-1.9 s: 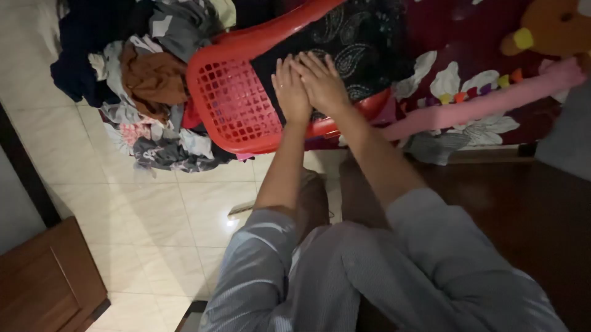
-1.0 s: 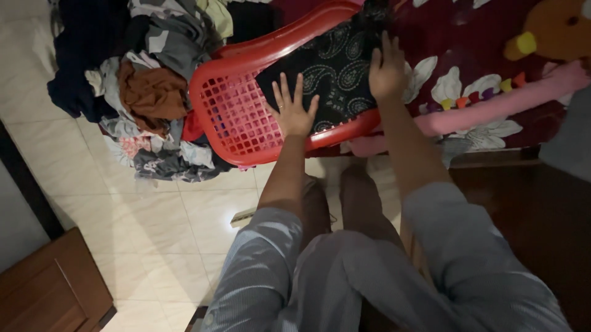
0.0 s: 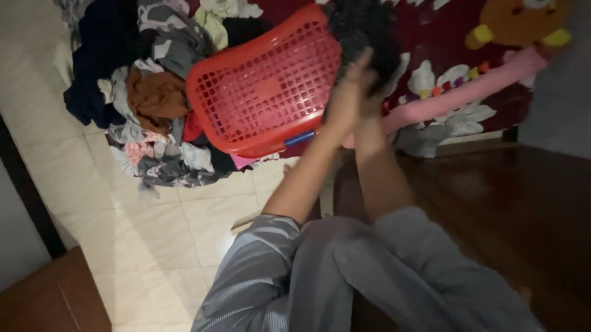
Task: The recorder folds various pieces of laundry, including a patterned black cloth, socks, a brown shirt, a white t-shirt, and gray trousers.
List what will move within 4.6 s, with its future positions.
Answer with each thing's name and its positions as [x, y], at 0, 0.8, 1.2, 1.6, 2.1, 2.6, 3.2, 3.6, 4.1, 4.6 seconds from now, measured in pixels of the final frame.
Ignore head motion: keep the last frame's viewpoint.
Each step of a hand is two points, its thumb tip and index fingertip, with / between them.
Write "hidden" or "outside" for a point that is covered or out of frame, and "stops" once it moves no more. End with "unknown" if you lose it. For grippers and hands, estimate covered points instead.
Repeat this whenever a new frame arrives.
black paisley cloth: [363, 46] [420, 59] [375, 67] stops
gray checked cloth: [421, 140] [421, 140] [421, 140] [421, 140] [421, 140] [421, 140] [445, 178] [439, 159] [351, 162] [256, 198]
left hand: [377, 96]/[376, 73] [448, 109]/[479, 74] [438, 114]/[452, 83] [419, 113]/[421, 86] [423, 105]/[427, 83] [413, 175]/[427, 160] [418, 183]/[423, 173] [424, 181]/[433, 149] [303, 192]/[304, 177] [221, 218]/[226, 208]
right hand: [359, 78]/[370, 56] [407, 89]/[436, 70] [398, 90]/[425, 74] [430, 82]/[425, 63] [437, 96]/[433, 75] [433, 169]/[420, 157] [428, 179]/[424, 180] [452, 171]/[446, 159] [334, 219]/[332, 203] [236, 276]/[232, 259]

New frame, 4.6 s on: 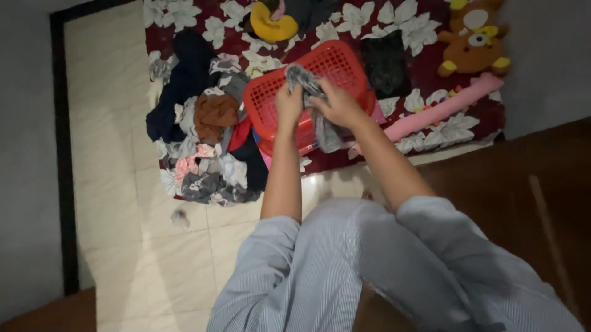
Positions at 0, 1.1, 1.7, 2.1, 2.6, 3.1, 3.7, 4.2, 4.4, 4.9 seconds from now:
gray checked cloth: [314, 100] [304, 73] [276, 91] [269, 104] [328, 107] [413, 118] [440, 110] [433, 97] stops
left hand: [300, 81]/[300, 85] [253, 90]/[279, 71] [249, 79]/[265, 65] [258, 98]/[264, 90] [325, 99]/[322, 96] [413, 102]/[412, 92] [450, 91]/[453, 80] [456, 109]/[465, 98] [451, 109]/[456, 100] [352, 83]/[347, 70]
right hand: [313, 97]/[312, 74] [316, 56]/[313, 47] [295, 83]/[261, 66] [289, 61]/[284, 44] [334, 91]/[333, 88] [419, 105]/[421, 106] [453, 91]/[444, 97] [471, 101]/[466, 104] [460, 101]/[457, 102] [356, 81]/[352, 78]

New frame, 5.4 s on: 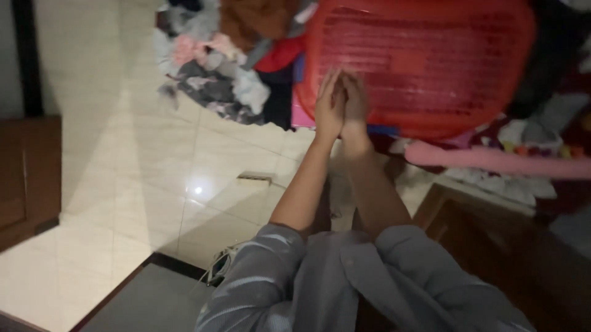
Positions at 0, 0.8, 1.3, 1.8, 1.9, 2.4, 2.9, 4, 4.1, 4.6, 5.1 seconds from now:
brown garment: [257, 18] [252, 24] [185, 49] [192, 137] [199, 140] [263, 147] [266, 215] [259, 156] [263, 122] [256, 166] [244, 176]
left hand: [340, 89]/[339, 69] [226, 109]/[223, 100] [235, 95]/[229, 85] [153, 92]/[164, 69] [132, 117]/[155, 83] [158, 138]/[155, 128] [209, 139]/[198, 131] [187, 122]/[206, 103] [197, 117]/[218, 103] [259, 152]/[242, 129] [205, 105]/[228, 93]
right hand: [349, 78]/[346, 73] [257, 72]/[256, 61] [205, 88]/[200, 91] [249, 123]/[236, 90] [262, 126]/[248, 114] [442, 27]/[423, 21] [282, 119]/[281, 109] [314, 55]/[291, 43] [364, 0]/outside [302, 159]/[293, 151] [285, 97]/[280, 99]

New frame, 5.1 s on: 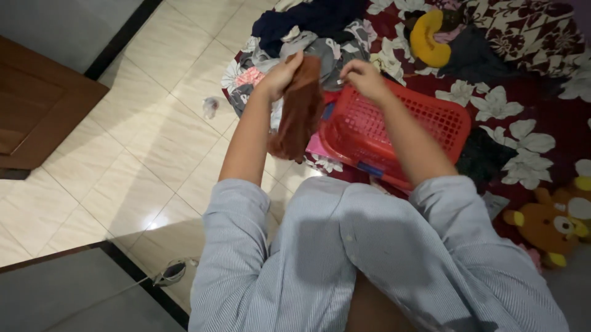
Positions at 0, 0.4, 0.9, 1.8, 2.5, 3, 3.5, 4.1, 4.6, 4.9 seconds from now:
brown garment: [299, 109] [314, 72] [322, 37] [297, 125] [335, 87] [294, 114] [288, 106] [296, 97] [299, 78] [284, 82]
left hand: [302, 52]/[308, 61] [295, 21]/[311, 21] [330, 48]/[325, 42] [239, 97]/[237, 101] [308, 127]/[308, 115] [244, 76]/[251, 74] [203, 95]/[206, 97] [216, 82]/[215, 80] [208, 58]/[211, 51] [171, 65]/[178, 57]
right hand: [345, 75]/[340, 75] [333, 89]/[332, 72] [342, 45]/[345, 37] [349, 132]/[346, 112] [364, 47]/[367, 43] [357, 88]/[364, 90] [358, 84]/[348, 81] [376, 58]/[375, 55] [389, 24]/[388, 17] [364, 50]/[367, 39]

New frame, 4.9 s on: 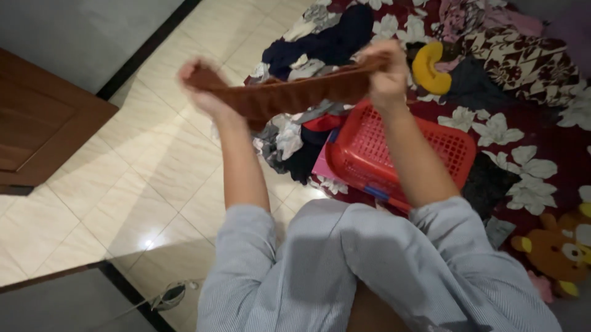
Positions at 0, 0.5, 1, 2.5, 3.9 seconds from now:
brown garment: [291, 94] [313, 114] [338, 85] [349, 100] [272, 60]
left hand: [183, 76]/[191, 69] [301, 55]/[313, 43] [326, 87]/[320, 65] [336, 116]/[321, 89] outside
right hand: [368, 65]/[371, 55] [310, 70]/[305, 48] [339, 54]/[339, 50] [367, 57]/[369, 52] [344, 112]/[349, 107]

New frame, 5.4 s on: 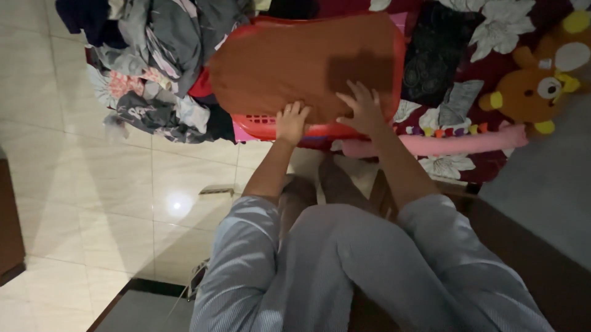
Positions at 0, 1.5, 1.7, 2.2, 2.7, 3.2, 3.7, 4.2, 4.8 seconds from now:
brown garment: [303, 69] [301, 63] [301, 62] [290, 72] [280, 76] [278, 74] [271, 77] [278, 83] [275, 76]
left hand: [311, 130]/[309, 108] [314, 106]/[306, 79] [313, 108]/[304, 79] [312, 114]/[300, 85] [322, 133]/[320, 114] [302, 110]/[308, 112] [298, 102]/[308, 107] [299, 117]/[302, 117] [271, 119]/[287, 113]
right hand: [338, 119]/[339, 94] [360, 80]/[357, 91] [363, 75]/[369, 86] [377, 81]/[374, 69] [255, 123]/[253, 102] [318, 90]/[334, 76] [311, 98]/[312, 96] [328, 65]/[330, 78] [302, 96]/[297, 92]

